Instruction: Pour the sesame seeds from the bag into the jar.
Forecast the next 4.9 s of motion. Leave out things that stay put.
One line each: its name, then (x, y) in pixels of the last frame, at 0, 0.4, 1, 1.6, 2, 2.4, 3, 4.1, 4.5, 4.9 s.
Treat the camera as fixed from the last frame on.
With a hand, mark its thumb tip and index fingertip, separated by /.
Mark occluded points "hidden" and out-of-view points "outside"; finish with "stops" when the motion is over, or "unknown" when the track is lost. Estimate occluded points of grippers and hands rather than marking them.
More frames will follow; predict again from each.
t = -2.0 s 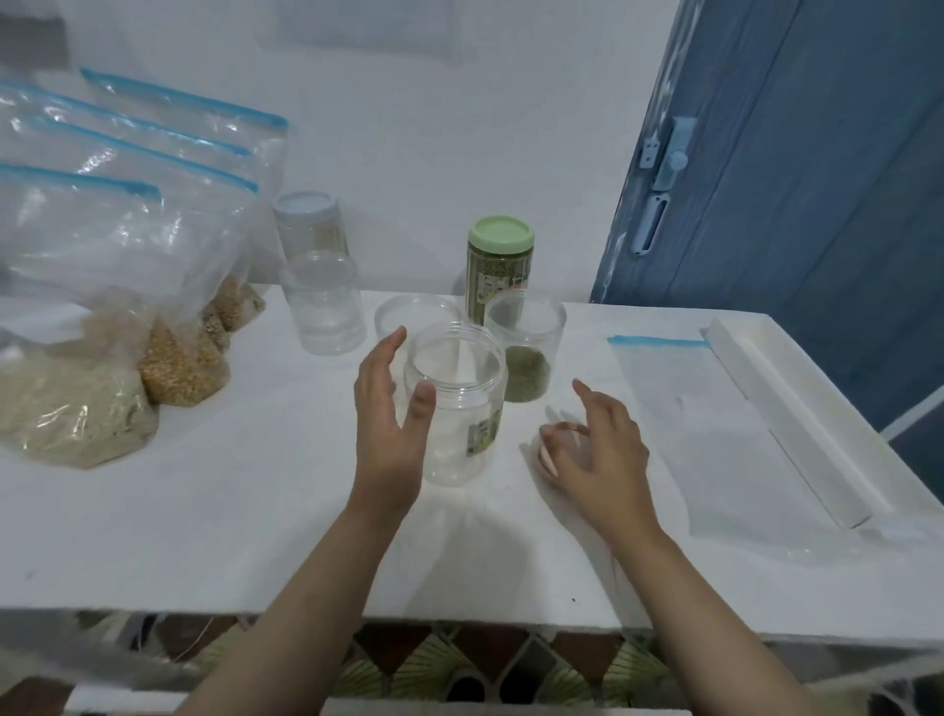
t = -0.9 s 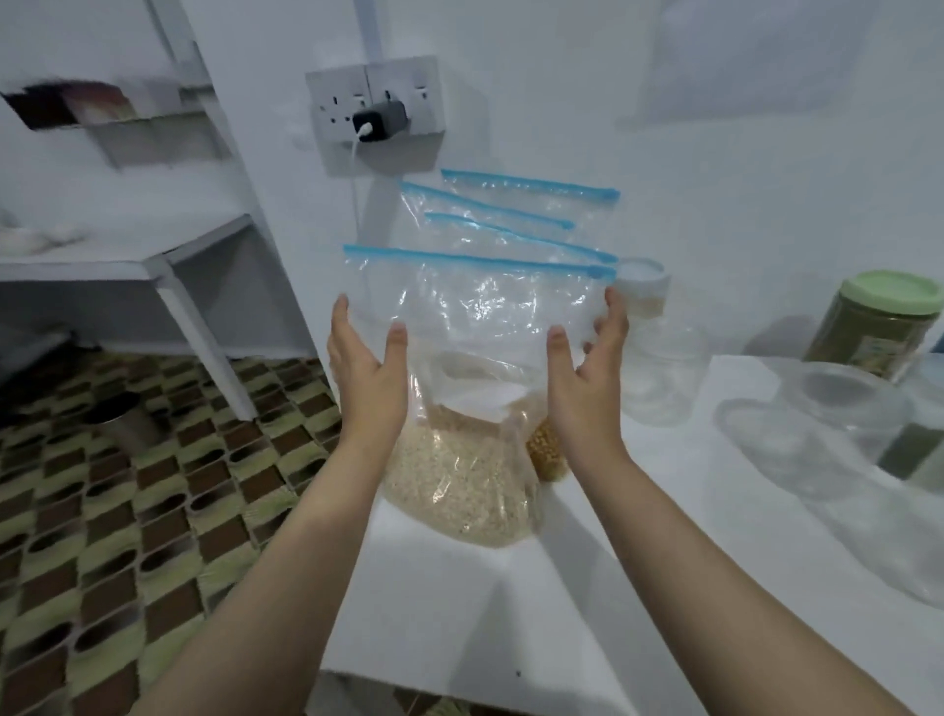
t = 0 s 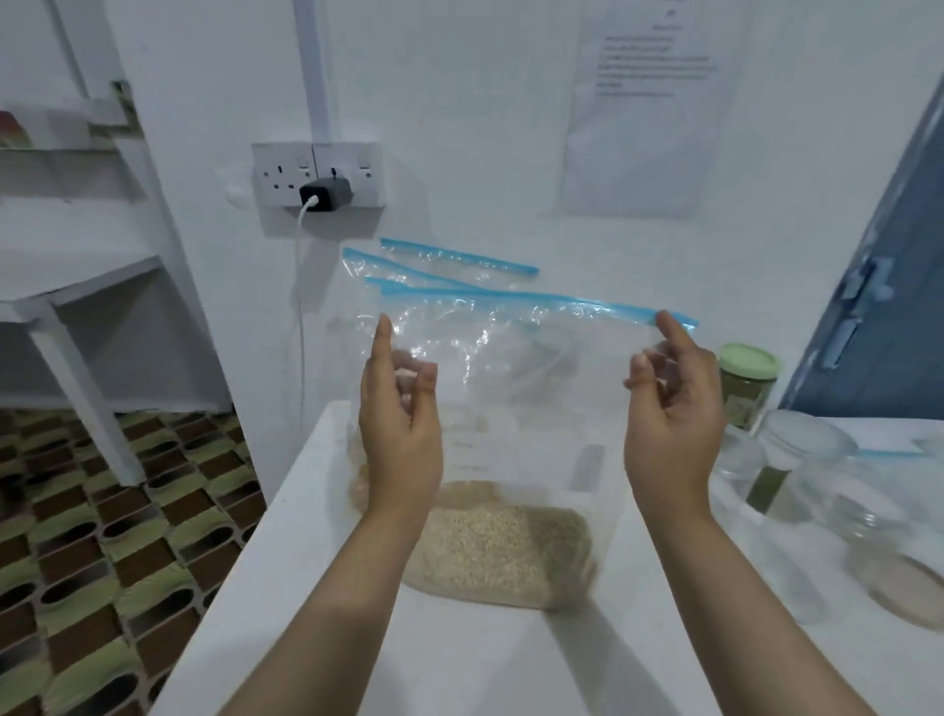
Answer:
clear zip bag of sesame seeds: (516, 450) (656, 466) (636, 478) (651, 475) (680, 475) (673, 481) (688, 477) (608, 436) (584, 475) (588, 474)
left hand: (428, 364)/(386, 317) (583, 376)/(548, 327) (802, 369)/(774, 323) (819, 338)/(813, 335) (725, 337)/(721, 337) (605, 335)/(607, 333) (660, 322)/(672, 317) (551, 342)/(593, 323) (503, 433)/(527, 405) (462, 440)/(485, 419)
right hand: (641, 359)/(661, 315) (794, 359)/(819, 314) (840, 360)/(844, 322) (848, 373)/(856, 330) (854, 371)/(849, 333) (866, 389)/(872, 353) (774, 369)/(749, 330) (731, 284)/(727, 232) (696, 335)/(689, 288) (720, 348)/(719, 297)

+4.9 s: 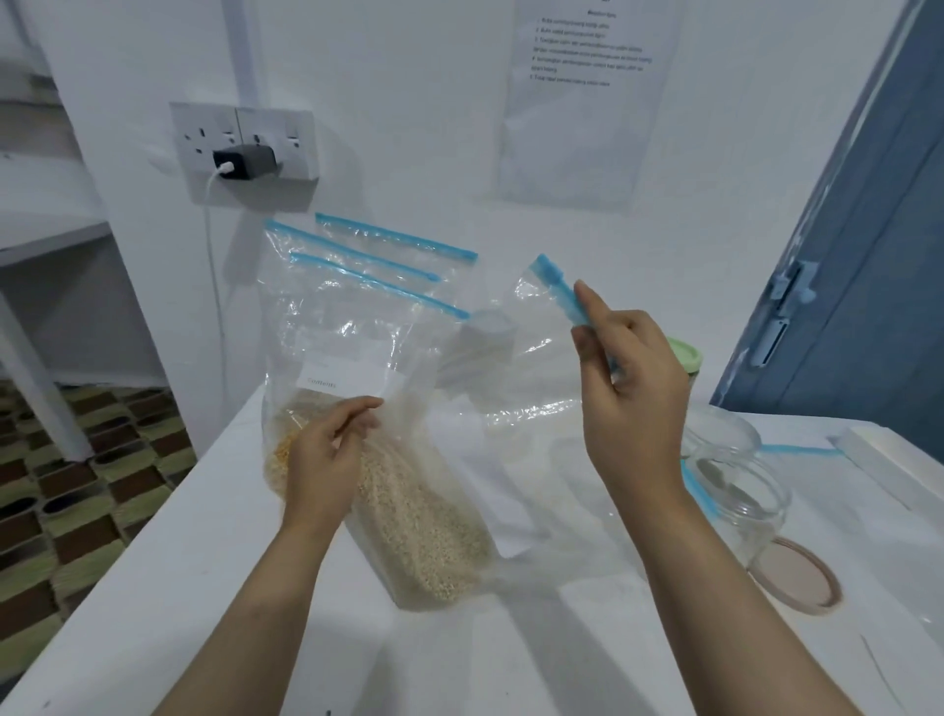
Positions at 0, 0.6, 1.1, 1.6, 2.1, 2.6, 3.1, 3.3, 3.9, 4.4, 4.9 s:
clear zip bag of sesame seeds: (487, 458) (472, 464) (461, 473) (469, 479) (489, 492) (493, 493) (514, 417) (531, 356) (625, 301) (656, 325) (654, 316)
left hand: (361, 420)/(381, 400) (349, 403)/(360, 382) (308, 429)/(297, 399) (323, 408)/(303, 379) (354, 424)/(358, 409) (365, 414)/(364, 388) (372, 313)/(375, 282) (372, 254)/(379, 217) (448, 166)/(465, 117) (497, 152)/(511, 111) (514, 121)/(530, 80)
right hand: (592, 337)/(591, 285) (609, 383)/(629, 334) (613, 399)/(632, 352) (620, 422)/(645, 372) (639, 433)/(664, 389) (648, 434)/(666, 373) (691, 337)/(713, 272) (723, 263)/(747, 202) (850, 218)/(894, 153) (853, 279)/(902, 225) (846, 274)/(888, 221)

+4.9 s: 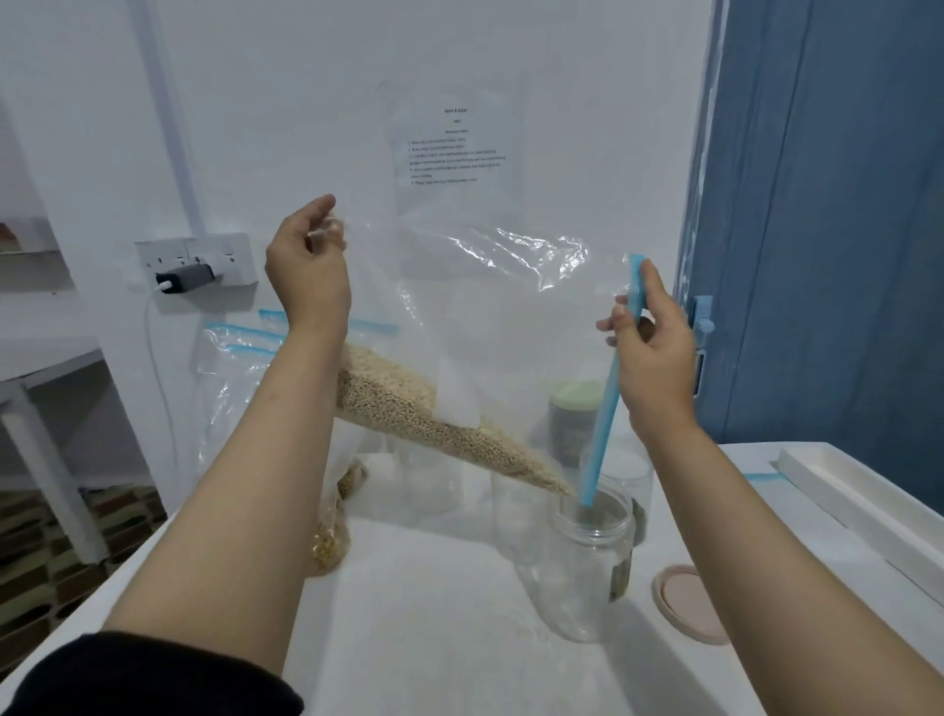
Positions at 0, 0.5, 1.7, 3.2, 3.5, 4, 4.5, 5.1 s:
clear zip bag of sesame seeds: (472, 362) (473, 355) (486, 353) (496, 358) stops
left hand: (330, 228)/(332, 200) (345, 215)/(347, 188) (362, 206)/(360, 175) (375, 200)/(373, 172) (378, 201)/(375, 171) (379, 198)/(377, 168) stops
right hand: (624, 308)/(646, 261) (620, 319)/(652, 275) (622, 331)/(666, 281) (633, 342)/(679, 290) (636, 346)/(681, 292) (638, 351)/(684, 293) (641, 352)/(686, 291) (648, 356)/(693, 294)

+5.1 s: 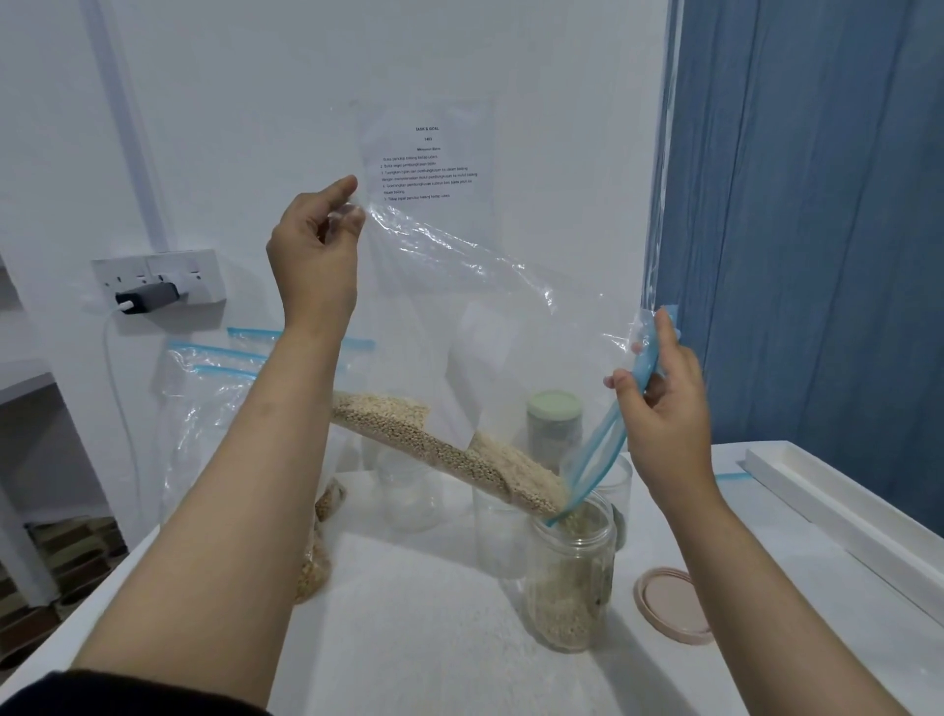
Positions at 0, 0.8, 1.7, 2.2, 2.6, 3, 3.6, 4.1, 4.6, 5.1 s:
clear zip bag of sesame seeds: (476, 376) (485, 373) (485, 366) (487, 364) (493, 363) (492, 366) (494, 366) (491, 367) (494, 366) (498, 362)
left hand: (355, 213)/(352, 182) (362, 210)/(361, 178) (366, 200)/(362, 167) (373, 191)/(372, 157) (376, 191)/(376, 156) (379, 194)/(379, 158) (379, 197)/(380, 166) (382, 200)/(380, 170) (381, 200)/(383, 170) (374, 211)/(401, 163)
right hand: (623, 366)/(662, 306) (626, 371)/(671, 311) (630, 365)/(675, 303) (636, 364)/(680, 302) (647, 366)/(678, 307) (646, 370)/(672, 308) (641, 370)/(665, 308) (629, 370)/(648, 305) (635, 366)/(654, 305) (637, 371)/(664, 307)

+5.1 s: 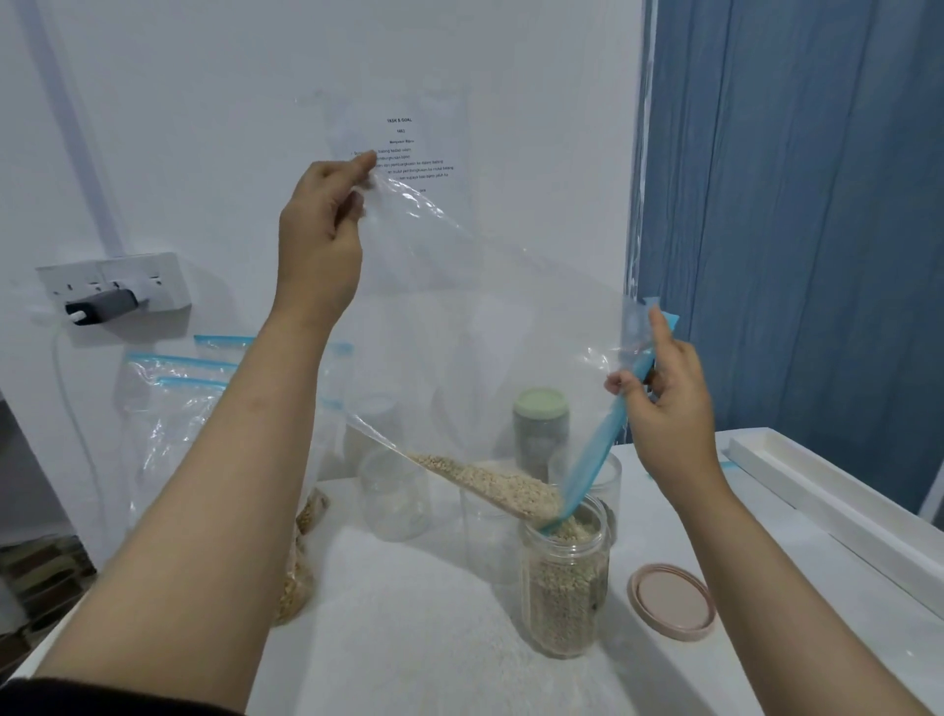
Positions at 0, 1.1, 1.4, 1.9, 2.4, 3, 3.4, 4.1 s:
clear zip bag of sesame seeds: (484, 366) (490, 371) (507, 362) (510, 361) (508, 355) (511, 358) (514, 352) (532, 353)
left hand: (345, 210)/(373, 157) (388, 182)/(386, 167) (416, 167)/(415, 154) (443, 164)/(441, 155) (447, 222)/(425, 173) (418, 276)/(410, 239) (417, 266)/(403, 229) (445, 319)/(383, 273)
right hand: (627, 370)/(653, 304) (630, 387)/(665, 323) (624, 381)/(655, 322) (531, 278)/(543, 214) (572, 271)/(573, 210) (589, 276)/(580, 223) (596, 272)/(586, 219) (636, 293)/(627, 235)

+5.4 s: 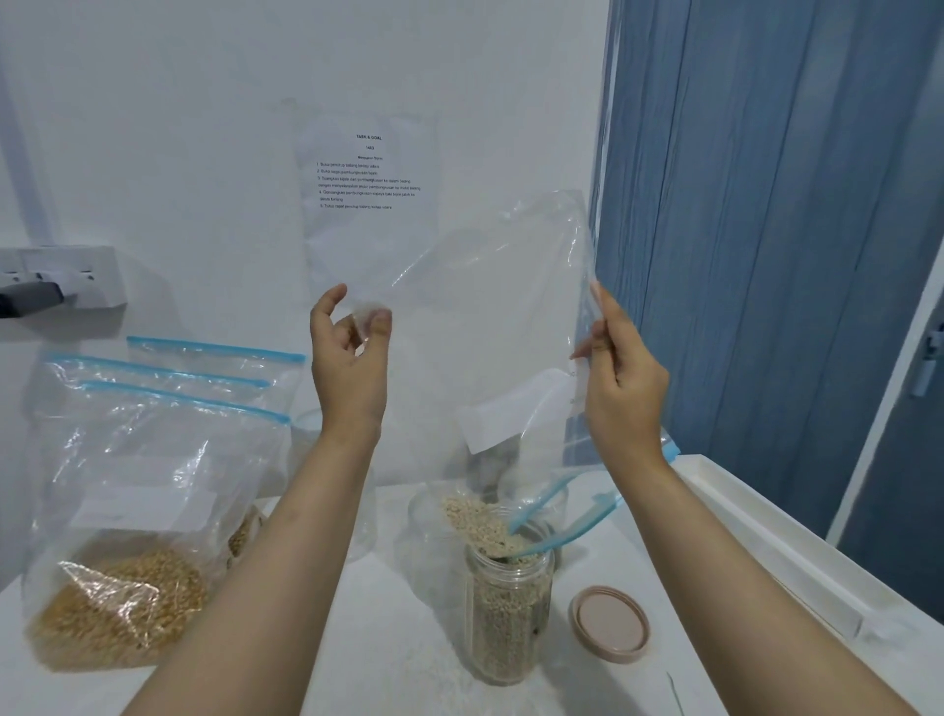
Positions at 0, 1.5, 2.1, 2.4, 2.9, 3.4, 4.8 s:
clear zip bag of sesame seeds: (499, 381) (498, 383) (503, 384) (501, 382) (500, 380) (504, 381) (529, 377)
left hand: (384, 307)/(349, 287) (369, 306)/(367, 293) (383, 301)/(347, 284) (357, 305)/(358, 282) (374, 293)/(363, 279) (367, 300)/(366, 302) (443, 355)/(400, 289)
right hand: (604, 337)/(604, 283) (610, 337)/(610, 290) (603, 336)/(614, 292) (609, 333)/(614, 289) (610, 334)/(611, 284) (615, 334)/(615, 289) (641, 330)/(646, 292)

